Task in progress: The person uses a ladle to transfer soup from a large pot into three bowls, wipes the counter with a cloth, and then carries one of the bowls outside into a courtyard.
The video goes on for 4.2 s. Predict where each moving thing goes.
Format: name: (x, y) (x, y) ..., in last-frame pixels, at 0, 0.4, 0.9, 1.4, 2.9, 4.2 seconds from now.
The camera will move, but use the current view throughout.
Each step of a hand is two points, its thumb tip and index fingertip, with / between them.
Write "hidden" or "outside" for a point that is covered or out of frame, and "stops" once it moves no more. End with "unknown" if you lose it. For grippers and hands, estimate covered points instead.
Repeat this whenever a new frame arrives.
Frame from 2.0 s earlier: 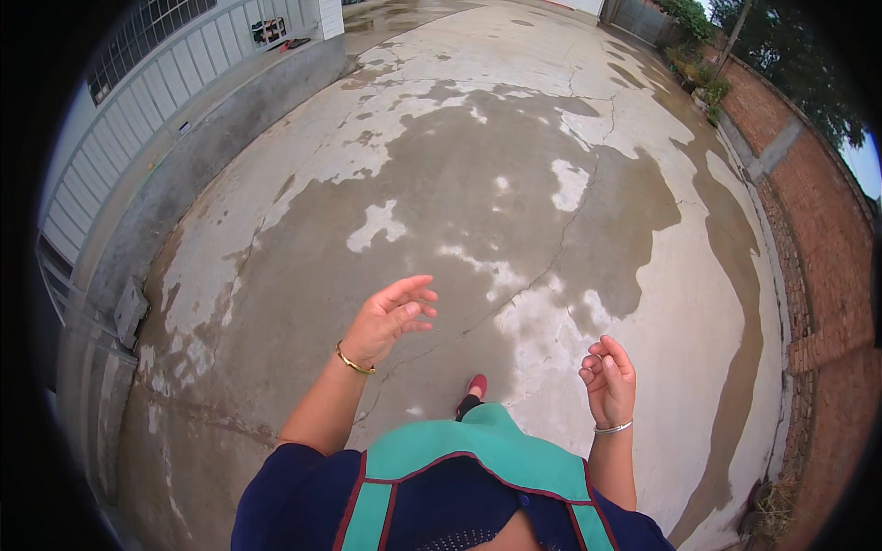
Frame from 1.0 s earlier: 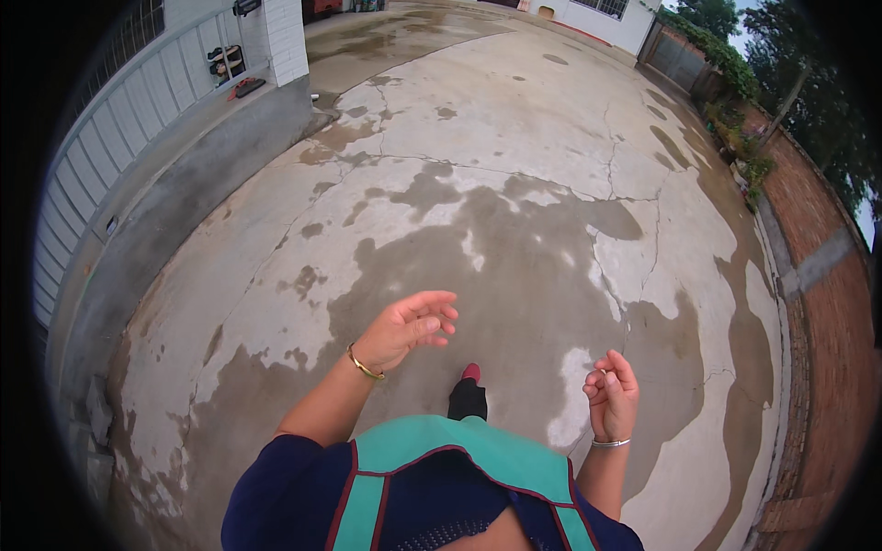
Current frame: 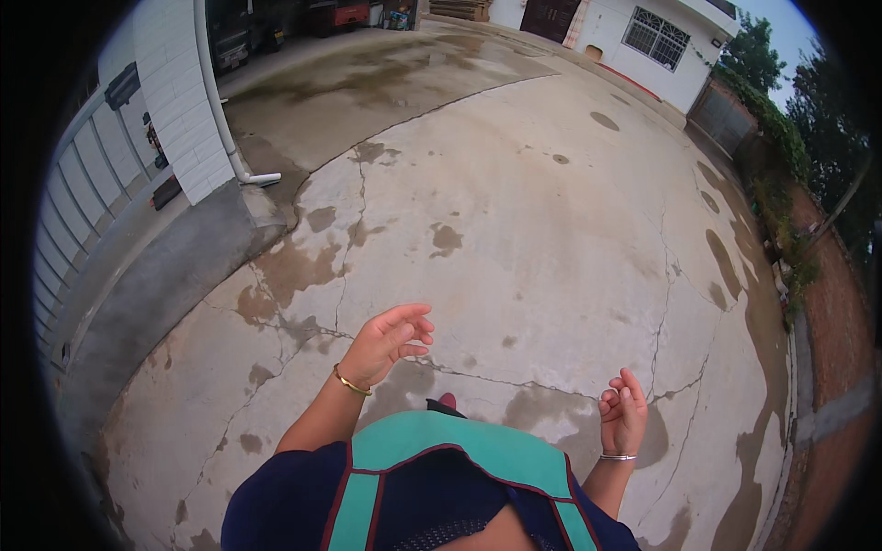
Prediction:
left hand: (411, 332)/(426, 314) (421, 135)/(425, 135) (484, 67)/(491, 75) (478, 44)/(482, 48) (495, 23)/(496, 26) (461, 12)/(460, 14)
right hand: (626, 388)/(624, 369) (534, 131)/(529, 128) (551, 88)/(546, 93) (527, 50)/(522, 53) (516, 25)/(512, 27) (477, 12)/(474, 14)

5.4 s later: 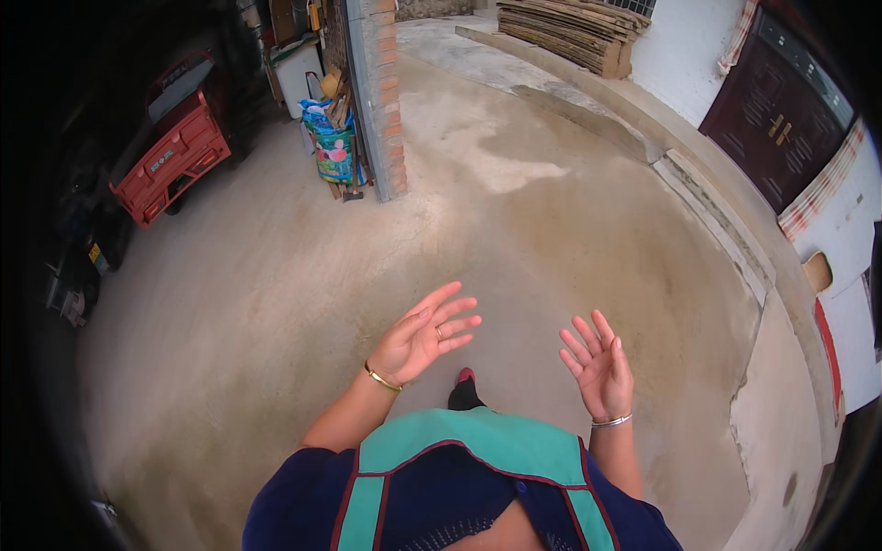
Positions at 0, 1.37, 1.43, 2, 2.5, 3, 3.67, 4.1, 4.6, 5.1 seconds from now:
right hand: (619, 337)/(593, 314) (467, 22)/(461, 25) (466, 20)/(460, 23) (449, 6)/(445, 8) outside/(434, 0) outside outside outside outside outside

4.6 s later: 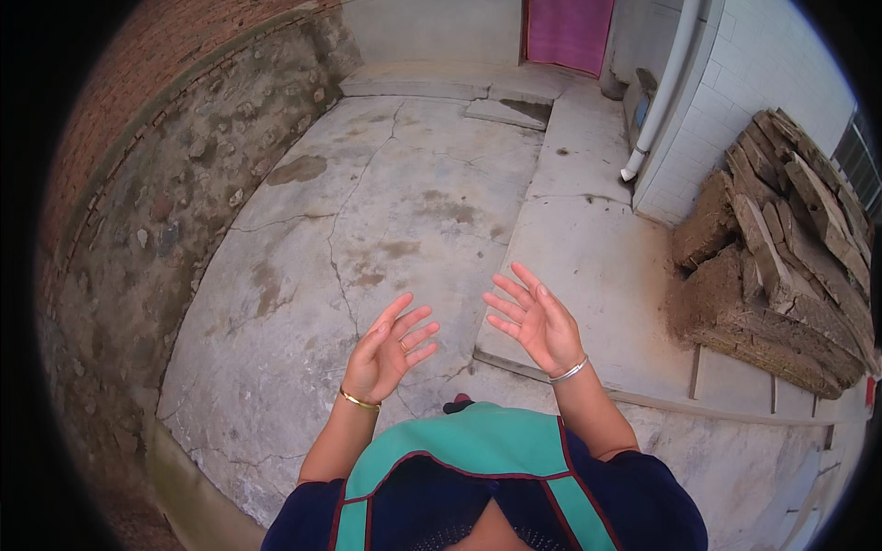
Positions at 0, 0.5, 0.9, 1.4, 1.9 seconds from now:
left hand: (382, 322)/(406, 296) (405, 75)/(419, 78) (466, 31)/(477, 37) (493, 11)/(499, 15) outside
right hand: (542, 284)/(515, 266) (490, 69)/(481, 73) (521, 32)/(516, 36) (522, 11)/(520, 15) outside

